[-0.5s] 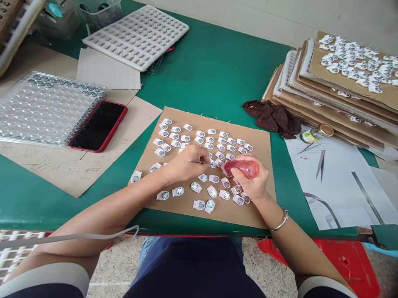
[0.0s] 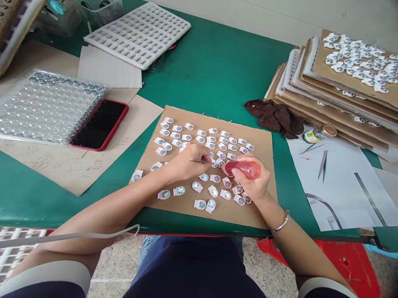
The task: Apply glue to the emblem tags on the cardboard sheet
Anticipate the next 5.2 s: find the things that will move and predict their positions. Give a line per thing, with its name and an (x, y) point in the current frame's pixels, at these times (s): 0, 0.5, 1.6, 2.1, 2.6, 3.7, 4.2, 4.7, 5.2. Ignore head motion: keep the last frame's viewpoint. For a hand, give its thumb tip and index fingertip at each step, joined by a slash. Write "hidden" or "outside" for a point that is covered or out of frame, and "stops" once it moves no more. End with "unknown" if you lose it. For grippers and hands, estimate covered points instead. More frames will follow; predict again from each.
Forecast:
red squeeze glue bottle: (243, 170) (242, 170) (239, 169) (239, 166) (293, 147) (259, 159) (236, 166) stops
metal tweezers: (201, 161) (201, 161) (200, 160) (200, 158) hidden (205, 195) (212, 218) stops
right hand: (232, 170)/(238, 163) (231, 171)/(237, 163) (229, 171)/(234, 162) (230, 168)/(235, 160) (298, 144)/(286, 136) (256, 154)/(253, 151) (223, 167)/(228, 164) stops

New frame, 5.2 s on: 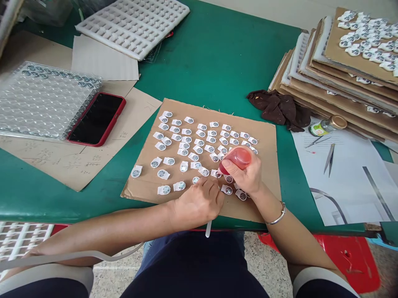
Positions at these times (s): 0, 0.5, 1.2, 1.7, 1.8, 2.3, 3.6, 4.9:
red squeeze glue bottle: (236, 160) (237, 158) (241, 157) (240, 164) (240, 164) (261, 190) (250, 190) (250, 191)
metal tweezers: (212, 214) (212, 213) (208, 209) (207, 200) (207, 192) (203, 172) stops
left hand: (217, 193)/(214, 198) (217, 193)/(215, 197) (211, 191)/(212, 196) (212, 190)/(212, 194) (212, 186)/(213, 190) (213, 177)/(215, 182) stops
right hand: (223, 162)/(228, 156) (224, 158)/(229, 155) (227, 158)/(234, 155) (223, 169)/(233, 162) (223, 171)/(233, 162) (250, 186)/(260, 178) (237, 188)/(250, 181) (238, 188)/(249, 182)

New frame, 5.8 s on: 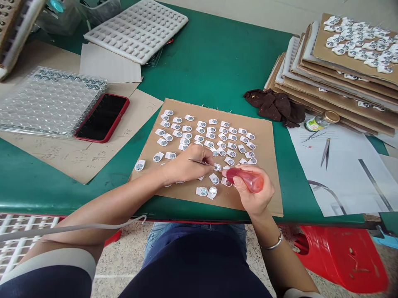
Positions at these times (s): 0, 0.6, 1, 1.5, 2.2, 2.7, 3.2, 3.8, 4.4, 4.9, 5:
red squeeze glue bottle: (245, 179) (300, 149) (288, 150) (267, 157) (241, 168) (235, 168) (235, 167) (237, 165) (240, 165) (241, 167) (240, 169)
metal tweezers: (201, 162) (194, 147) (184, 181) (196, 183) (200, 213) (202, 220) (202, 219) (202, 219) (200, 214) (200, 213) (200, 210)
left hand: (211, 168)/(214, 171) (212, 155)/(212, 156) (205, 182)/(205, 182) (211, 185)/(211, 188) (209, 197)/(207, 202) (212, 199)/(208, 203) (212, 199)/(209, 203) (211, 199)/(209, 203) (211, 196)/(207, 202) (206, 197)/(205, 203) (207, 196)/(205, 202)
right hand: (233, 178)/(243, 170) (310, 142)/(288, 141) (306, 137)/(283, 145) (277, 146)/(261, 149) (228, 167)/(236, 161) (222, 167)/(229, 162) (223, 166)/(230, 162) (225, 163)/(232, 159) (226, 163)/(236, 159) (226, 167)/(235, 163) (225, 169)/(234, 164)

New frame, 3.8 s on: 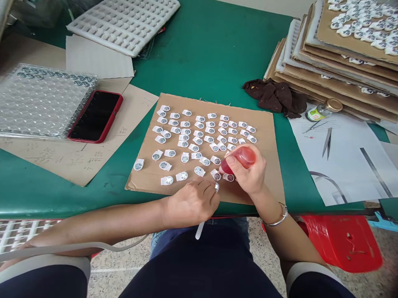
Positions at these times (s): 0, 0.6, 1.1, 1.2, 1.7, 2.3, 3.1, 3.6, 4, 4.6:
red squeeze glue bottle: (239, 160) (242, 159) (242, 162) (242, 164) (259, 186) (251, 186) (249, 188) (249, 188) (247, 188) (245, 186)
metal tweezers: (205, 215) (203, 211) (202, 209) (203, 207) (203, 176) (203, 175) (202, 174) stops
left hand: (214, 195)/(211, 199) (213, 192)/(209, 199) (208, 193)/(207, 200) (209, 192)/(207, 199) (212, 180)/(214, 183) stops
right hand: (226, 158)/(233, 154) (227, 158)/(237, 154) (227, 162)/(236, 158) (227, 164)/(235, 159) (248, 182)/(254, 174) (241, 183)/(250, 176) (239, 185)/(247, 179) (238, 187)/(246, 179) (236, 187)/(244, 178) (234, 186)/(244, 177)

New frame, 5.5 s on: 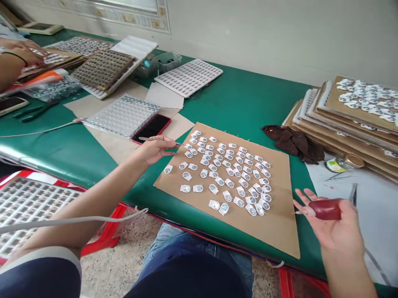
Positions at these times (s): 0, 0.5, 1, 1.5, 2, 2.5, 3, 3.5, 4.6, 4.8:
red squeeze glue bottle: (325, 209) (336, 195) (348, 179) (332, 182) (322, 179) (282, 177) (258, 181) (256, 181) (257, 178) (259, 179)
metal tweezers: (157, 140) (162, 133) (202, 156) (225, 184) (220, 188) (222, 207) (227, 224) (226, 224) (225, 222) (223, 218)
cardboard sheet with emblem tags: (231, 178) (231, 165) (236, 158) stops
left hand: (176, 143)/(171, 144) (184, 137)/(179, 137) (218, 161)/(218, 161) (236, 188)/(236, 191) (232, 191)/(233, 193) (234, 200)/(228, 206) (237, 210)/(230, 215) (235, 209)/(229, 214) (234, 207)/(230, 212) (231, 206)/(228, 210)

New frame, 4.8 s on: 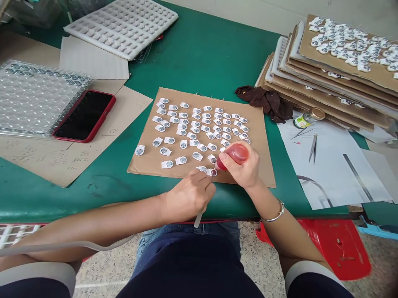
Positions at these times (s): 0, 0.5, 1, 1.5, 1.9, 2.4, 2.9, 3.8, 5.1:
red squeeze glue bottle: (233, 156) (236, 157) (242, 169) (247, 178) (245, 177) (245, 180) (245, 180) (245, 181) (240, 182)
metal tweezers: (202, 205) (200, 195) (204, 168) (199, 170) (200, 170) (199, 169) stops
left hand: (209, 190)/(206, 195) (209, 184)/(206, 192) (208, 173)/(209, 179) stops
right hand: (219, 155)/(228, 153) (221, 158)/(230, 154) (227, 170)/(237, 159) (238, 173)/(246, 170) (234, 174)/(243, 168) (234, 177)/(243, 172) (234, 177)/(242, 171) (235, 177)/(242, 172) (229, 180)/(238, 172)

